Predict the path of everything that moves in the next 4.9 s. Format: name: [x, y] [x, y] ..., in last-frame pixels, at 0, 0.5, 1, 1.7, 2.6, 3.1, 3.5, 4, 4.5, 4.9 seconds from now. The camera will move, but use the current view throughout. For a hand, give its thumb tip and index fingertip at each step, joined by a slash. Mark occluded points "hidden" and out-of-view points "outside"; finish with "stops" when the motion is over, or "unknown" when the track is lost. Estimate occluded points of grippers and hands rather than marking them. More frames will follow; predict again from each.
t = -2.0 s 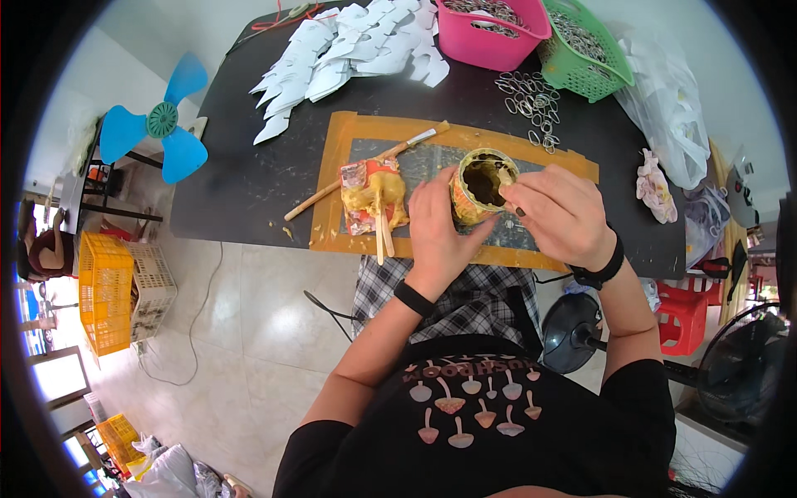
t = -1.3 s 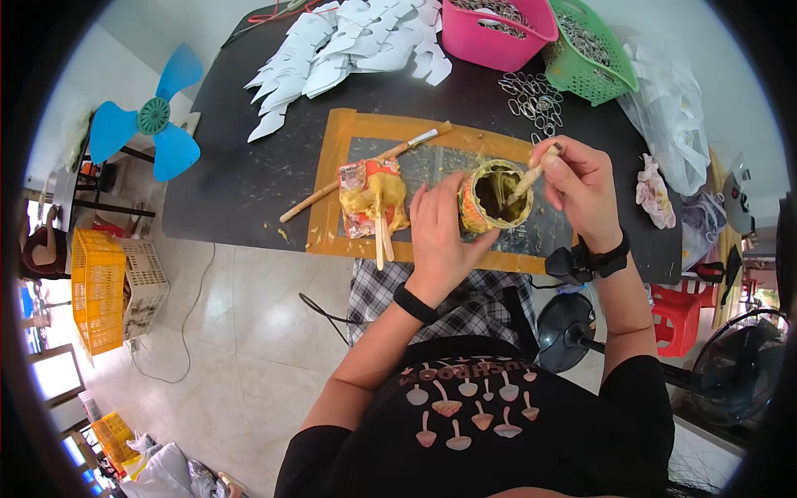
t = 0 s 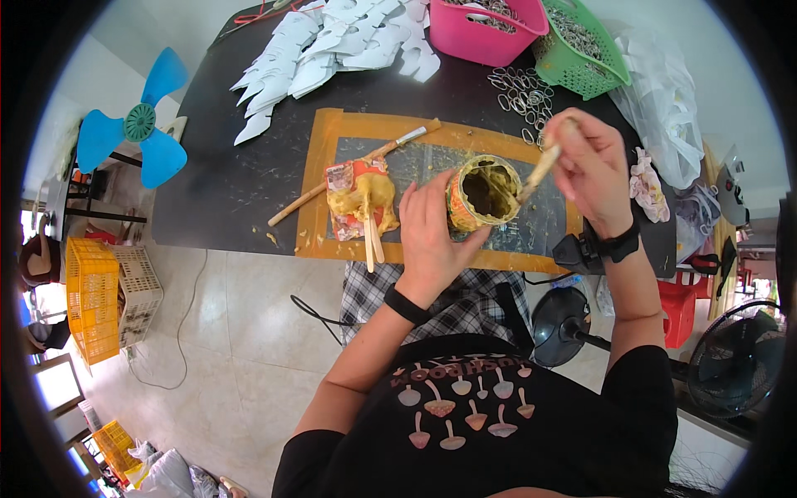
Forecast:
open glue can: [482, 194] [501, 212] [501, 221] hidden [467, 243] [454, 241] [447, 235] [440, 239] [450, 237] [455, 237]
short glue-coated brush: [543, 166] [529, 226] [539, 201] [639, 282] [542, 261] [506, 267] [503, 255] [524, 260] [523, 244] [517, 259]
left hand: [482, 224]/[450, 172] [486, 231]/[470, 183] [475, 233]/[469, 186] unknown
right hand: [564, 129]/[545, 144] [530, 227]/[528, 209] [551, 185]/[539, 191] [656, 219]/[642, 240] [549, 260]/[547, 256] [520, 280]/[515, 268] [538, 259]/[522, 250] [557, 260]/[544, 252] [549, 251]/[544, 244] [553, 264]/[544, 250]

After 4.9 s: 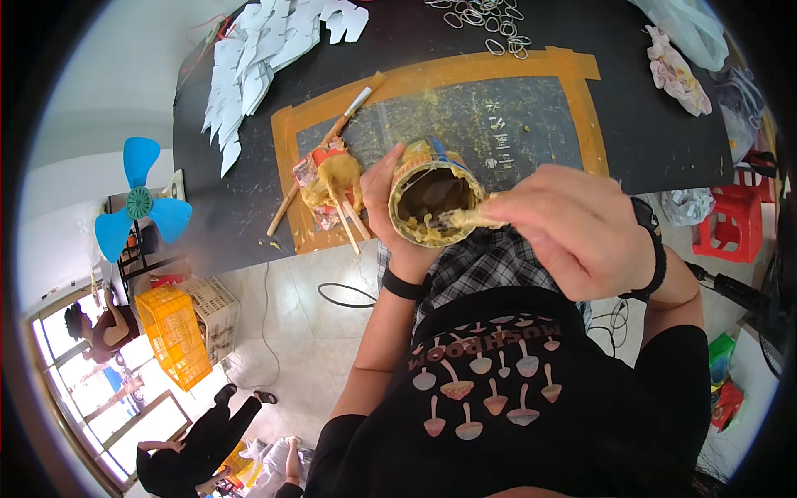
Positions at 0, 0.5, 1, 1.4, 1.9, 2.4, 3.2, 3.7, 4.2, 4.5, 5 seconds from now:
open glue can: [433, 194] [431, 198] [430, 193] [424, 200] [413, 195] [420, 186] [436, 196] [451, 195] [447, 200] [453, 196] [447, 189]
short glue-coated brush: [473, 219] [456, 229] [431, 220] [483, 227] [441, 223] [477, 183] [474, 225] [479, 216] [510, 198] [515, 194] [724, 93]
left hand: [463, 193]/[398, 160] [456, 188]/[393, 161] [468, 191]/[388, 166] [454, 193]/[400, 170] [451, 201]/[383, 176] [448, 190]/[382, 165] [466, 191]/[396, 159] [448, 185]/[407, 167] [457, 184]/[410, 166] [456, 177]/[411, 157] [461, 176]/[403, 152]
right hand: [533, 212]/[505, 199] [514, 222]/[482, 216] [471, 253]/[474, 246] [522, 249]/[513, 233] [470, 223]/[461, 221] [514, 168]/[485, 171] [501, 225]/[499, 215] [527, 253]/[517, 238] [520, 169]/[535, 182] [534, 155]/[515, 179] [711, 116]/[693, 74]

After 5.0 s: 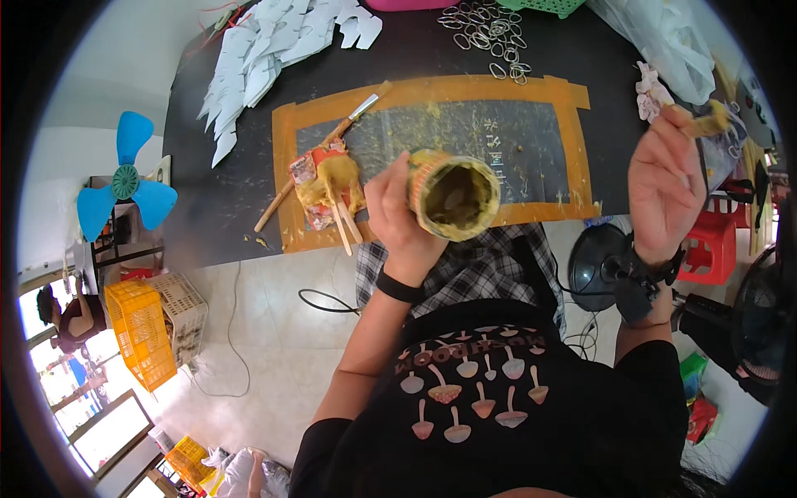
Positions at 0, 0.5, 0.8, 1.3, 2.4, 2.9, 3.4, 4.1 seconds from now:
open glue can: [452, 195] [426, 160] [420, 157] stops
short glue-coated brush: [704, 124] [541, 129] [517, 158] [450, 207] [367, 208] [515, 145] [365, 219] [351, 194]
left hand: [454, 189]/[405, 160] [466, 187]/[366, 134] [467, 192]/[365, 145] [339, 225]/[300, 225] [354, 222]/[343, 206] [346, 226]/[337, 211] [306, 218]/[315, 236] [299, 237]/[314, 259]
right hand: [690, 143]/[678, 108] [570, 159]/[562, 124] [543, 176]/[533, 154] [475, 221]/[463, 205] [374, 212]/[384, 211] [552, 157]/[556, 127] [387, 233]/[391, 229] [373, 216]/[359, 189]

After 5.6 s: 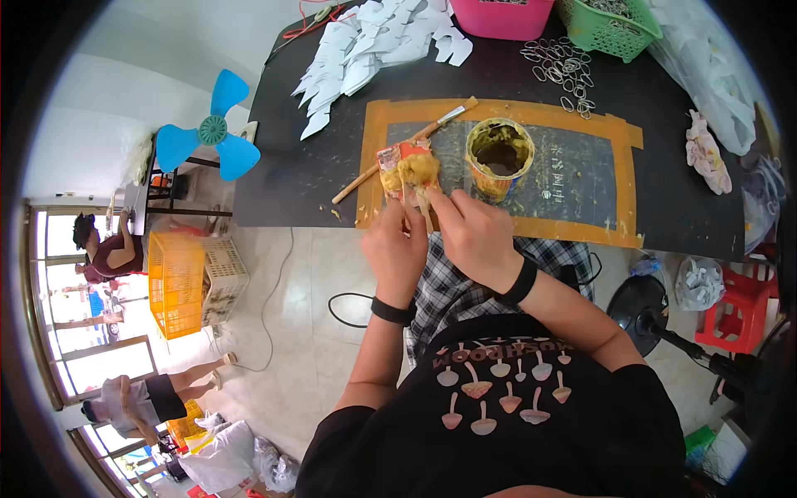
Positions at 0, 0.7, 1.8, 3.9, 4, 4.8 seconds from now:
short glue-coated brush: [426, 190] [430, 183] [548, 149] [503, 149] [507, 152] [650, 137]
left hand: [410, 204]/[404, 224] [370, 211]/[366, 236] [429, 221]/[406, 219] [511, 196]/[473, 156] [511, 197]/[473, 157] [491, 207]/[434, 154]
right hand: [445, 219]/[435, 194] [445, 213]/[433, 188] [571, 156]/[568, 140] [528, 150]/[526, 142] [534, 146]/[530, 141] [683, 162]/[674, 153]

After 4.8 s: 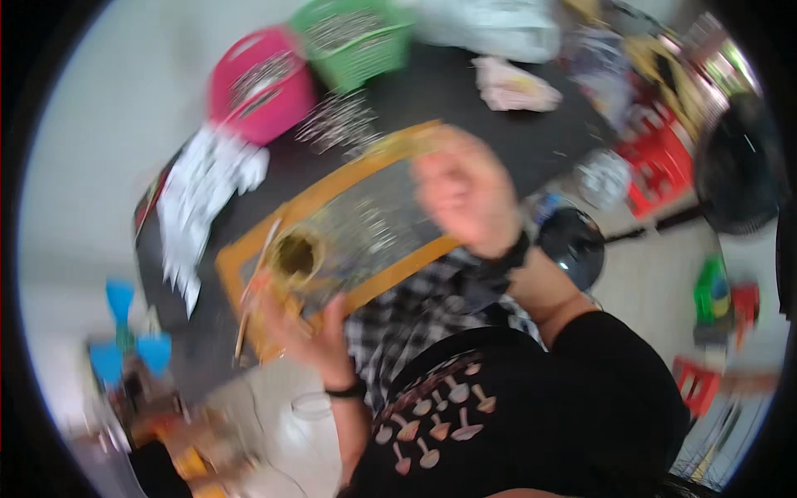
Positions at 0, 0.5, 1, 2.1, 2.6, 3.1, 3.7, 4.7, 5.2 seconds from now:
short glue-coated brush: [401, 147] [365, 191] [401, 210] [308, 313] [263, 302] [247, 335] [203, 351] [202, 415] [206, 407]
red packet with glue lump and sticks: [274, 305] [274, 305] [266, 299] [205, 337] [208, 343] [196, 364] [197, 380] [190, 417] [189, 423]
left hand: [340, 292]/[268, 286] [249, 291]/[235, 286] [262, 314]/[260, 300] [213, 368]/[203, 347] [217, 373]/[206, 353] [211, 384]/[198, 371] [218, 398]/[204, 386] [214, 430]/[202, 424] [214, 436]/[200, 427]
right hand: [449, 137]/[435, 138] [405, 203]/[384, 189] [424, 230]/[413, 204] [331, 317]/[321, 305] [279, 304]/[283, 302] [269, 326]/[258, 323] [217, 346]/[216, 346] [212, 410]/[205, 404] [208, 392]/[220, 400]

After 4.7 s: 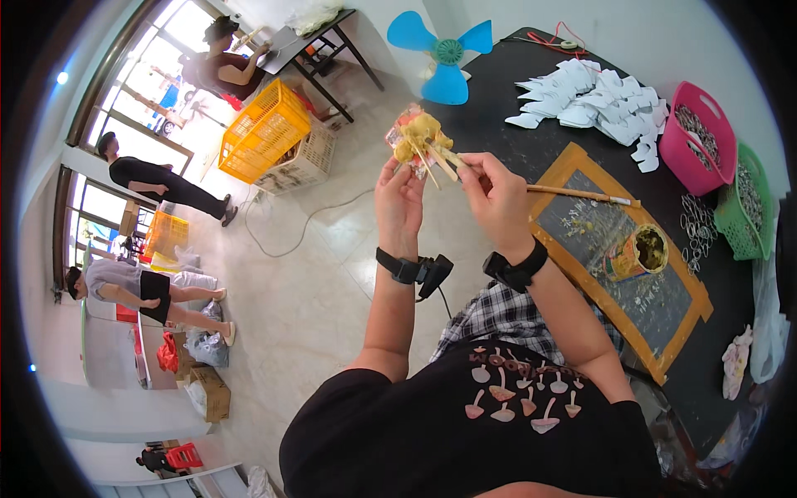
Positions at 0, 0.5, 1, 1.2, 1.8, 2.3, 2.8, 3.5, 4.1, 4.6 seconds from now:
short glue-coated brush: [451, 157] [476, 165] [491, 197] [601, 235] [702, 392] [703, 383] [704, 387] stops
red packet with glue lump and sticks: [417, 137] [407, 136] [418, 136] [414, 132] [557, 189] [679, 270] [709, 406] [699, 406] [688, 382] [677, 314]
left hand: [405, 164]/[402, 149] [394, 164]/[394, 147] [401, 169]/[408, 150] [393, 164]/[403, 145] [471, 146]/[490, 128] [652, 256]/[672, 244] [702, 391]/[714, 386] [688, 388]/[700, 385] [672, 360]/[687, 354] [648, 286]/[666, 289]
right hand: [464, 169]/[466, 159] [501, 167]/[487, 180] [514, 201]/[507, 216] [619, 263]/[611, 247] [691, 398]/[693, 402] [695, 389]/[696, 392] [688, 425]/[690, 425] [678, 431]/[689, 414] [682, 414]/[690, 392] [688, 364]/[682, 343]

